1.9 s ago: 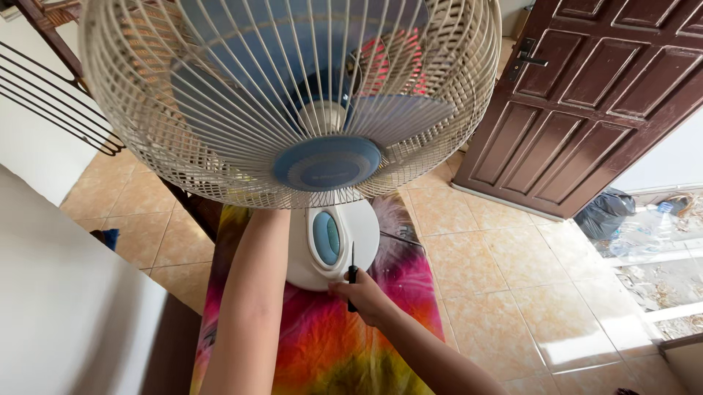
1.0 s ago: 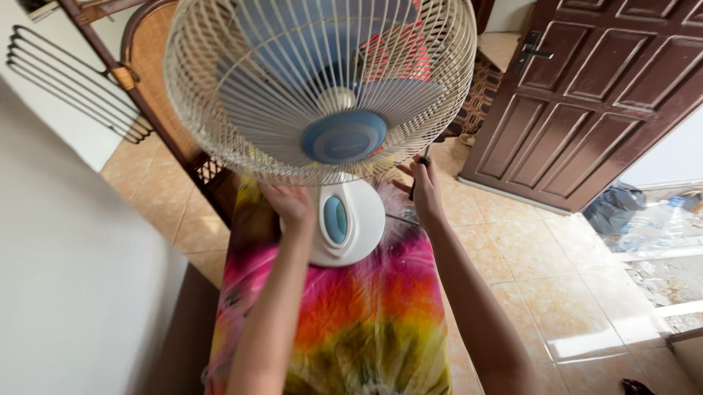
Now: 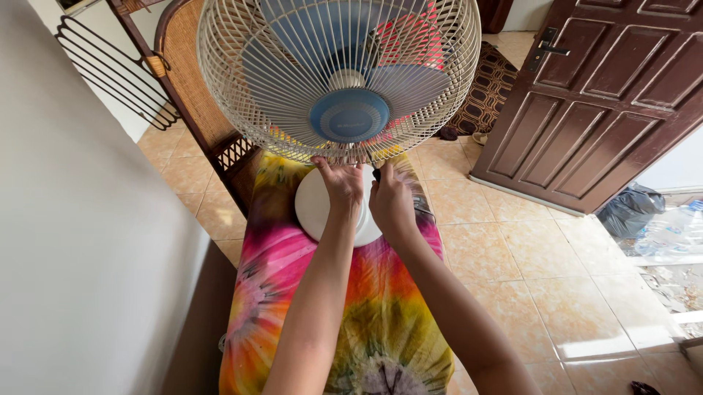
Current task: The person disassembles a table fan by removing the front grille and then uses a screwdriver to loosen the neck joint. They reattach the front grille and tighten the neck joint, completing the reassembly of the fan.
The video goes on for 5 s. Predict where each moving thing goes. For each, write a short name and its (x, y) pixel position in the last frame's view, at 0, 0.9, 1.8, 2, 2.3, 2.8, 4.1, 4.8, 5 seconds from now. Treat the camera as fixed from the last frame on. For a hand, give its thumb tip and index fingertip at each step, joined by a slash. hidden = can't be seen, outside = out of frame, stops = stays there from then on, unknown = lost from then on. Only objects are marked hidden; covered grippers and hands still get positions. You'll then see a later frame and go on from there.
white and blue table fan: (347, 104) (356, 106) (356, 106) (354, 106) (352, 104) (357, 103) (362, 96) (356, 104) (356, 104)
black-handled screwdriver: (377, 174) (382, 180) (384, 172) (380, 166) (384, 184) (395, 158) (395, 156) (442, 193) (434, 201)
left hand: (311, 163)/(330, 137) (326, 165)/(340, 142) (334, 167)/(348, 135) (336, 165)/(348, 134) (333, 166)/(345, 133) (358, 162)/(356, 128) (364, 156)/(359, 136) (406, 169)/(425, 163) (425, 180)/(434, 179)
right hand: (376, 183)/(385, 169) (379, 186)/(387, 176) (380, 175)/(385, 160) (379, 176)/(386, 167) (382, 189)/(388, 179) (393, 165)/(401, 158) (394, 167)/(397, 153) (436, 198)/(447, 185) (430, 210)/(436, 198)

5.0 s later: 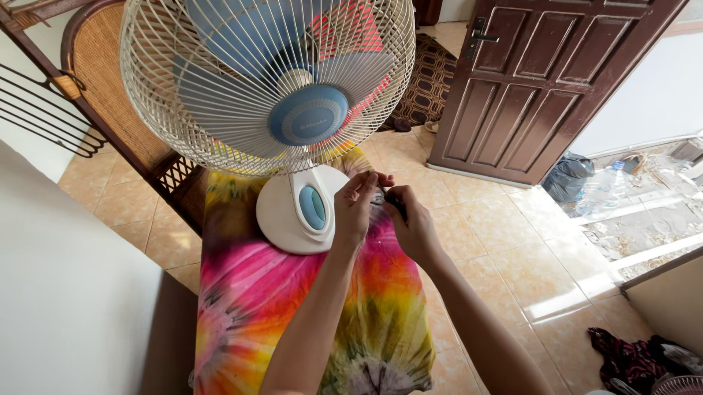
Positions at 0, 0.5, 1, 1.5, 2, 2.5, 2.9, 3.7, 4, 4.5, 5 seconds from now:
white and blue table fan: (300, 105) (300, 105) (300, 105) (300, 105) (300, 105) (300, 105) (300, 105) (283, 103) (284, 106) (286, 104) (291, 101)
black-handled screwdriver: (391, 197) (359, 218) (361, 217) (353, 208) (342, 209) (372, 186) (401, 153) (384, 141) stops
left hand: (379, 178)/(388, 176) (348, 205)/(351, 194) (349, 210)/(354, 235) (335, 205)/(355, 226) (324, 204)/(348, 227) (303, 193)/(327, 188) (288, 182)/(313, 164) (284, 174)/(307, 132) (286, 175)/(300, 125) (288, 174)/(297, 129) (299, 174)/(304, 130)
right hand: (388, 206)/(393, 194) (360, 232)/(361, 223) (371, 200)/(374, 206) (356, 182)/(367, 192) (343, 181)/(351, 188) (372, 170)/(365, 176) (400, 155)/(404, 153) (383, 146)/(391, 142) (384, 145)/(393, 147) (380, 144)/(389, 146) (380, 150)/(382, 134)

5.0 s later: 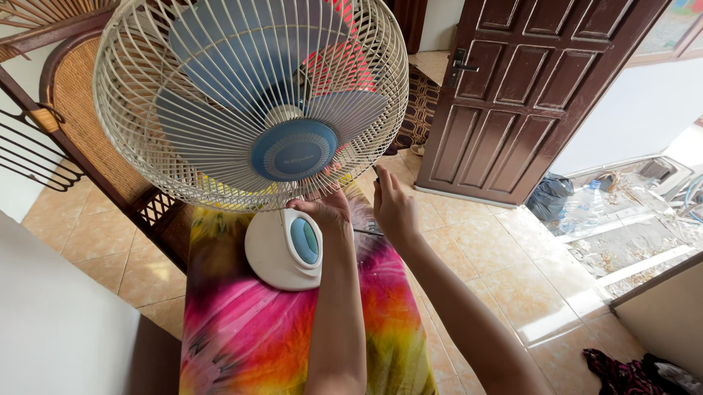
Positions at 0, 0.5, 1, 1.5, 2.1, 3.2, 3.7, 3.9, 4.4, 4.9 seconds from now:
white and blue table fan: (287, 138) (288, 139) (289, 140) (284, 137) (281, 140) (281, 140) (281, 140) (281, 140) (272, 150) (289, 144)
black-handled screwdriver: (378, 173) (371, 182) (370, 188) (378, 195) (386, 215) (343, 252) (410, 135) (440, 84) hidden hidden
left hand: (292, 210)/(296, 163) (289, 209)/(300, 163) (291, 208)/(298, 161) (285, 205)/(289, 160) (316, 200)/(326, 183) (229, 231)/(220, 214) (251, 215)/(242, 207) (166, 216)/(145, 197) (123, 175)/(88, 139) (173, 186)/(111, 157)
right hand: (377, 183)/(378, 167) (367, 191)/(372, 169) (365, 188)/(371, 168) (378, 188)/(375, 168) (387, 222)/(384, 195) (340, 249)/(338, 247) (409, 116)/(399, 119) (430, 71)/(424, 80) (422, 115)/(418, 102) (393, 126)/(375, 110)

